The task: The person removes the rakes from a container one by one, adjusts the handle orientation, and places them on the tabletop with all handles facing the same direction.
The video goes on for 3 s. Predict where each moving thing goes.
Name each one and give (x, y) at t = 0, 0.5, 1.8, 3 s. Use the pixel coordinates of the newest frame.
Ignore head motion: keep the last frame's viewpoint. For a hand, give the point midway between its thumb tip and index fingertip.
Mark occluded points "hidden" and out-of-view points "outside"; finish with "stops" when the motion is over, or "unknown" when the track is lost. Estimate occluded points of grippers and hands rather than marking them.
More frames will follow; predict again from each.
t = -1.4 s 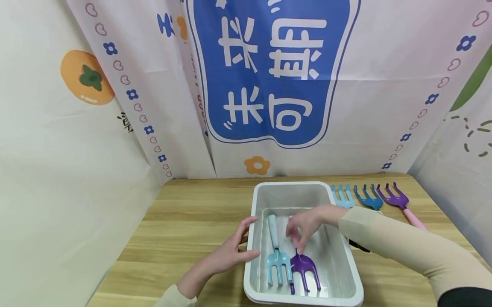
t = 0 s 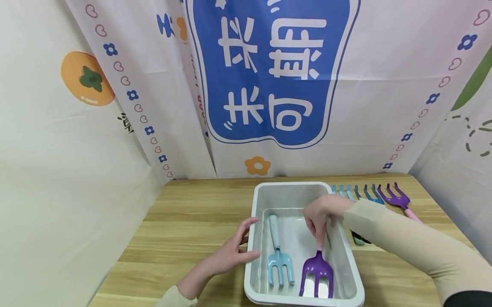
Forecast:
purple rake with pink handle: (319, 252) (319, 250) (331, 206) (380, 203)
right hand: (310, 242) (311, 241) (335, 204) (379, 210)

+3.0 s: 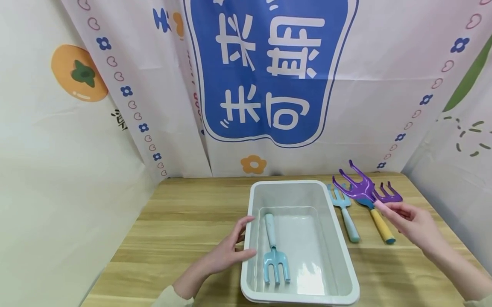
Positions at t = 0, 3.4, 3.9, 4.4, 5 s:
purple rake with pink handle: (375, 201) (370, 278) stops
right hand: (373, 208) (362, 280) (368, 249) (348, 216) (299, 200)

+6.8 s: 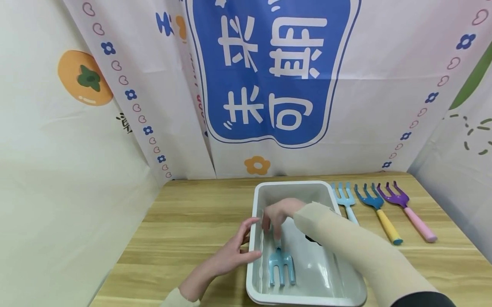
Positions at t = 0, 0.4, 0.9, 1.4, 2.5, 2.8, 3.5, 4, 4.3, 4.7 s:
light blue rake: (278, 248) (284, 248) (284, 248) (284, 248) (286, 248) (287, 245) (296, 228) (308, 214) (327, 204) (357, 194)
right hand: (264, 235) (274, 238) (276, 240) (275, 241) (279, 242) (283, 238) (294, 222) (307, 208) (326, 201) (356, 195)

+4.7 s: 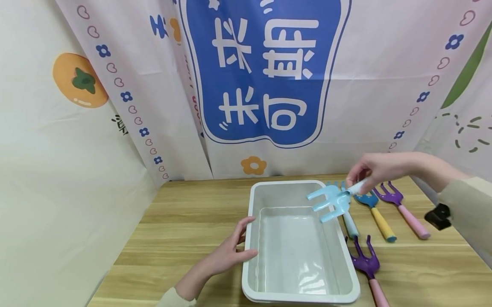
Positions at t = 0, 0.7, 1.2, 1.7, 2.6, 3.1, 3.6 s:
light blue rake: (349, 192) (395, 206) (409, 225) (420, 253) (414, 276) hidden hidden
right hand: (348, 193) (395, 209) (405, 230) (413, 259) (407, 279) unknown

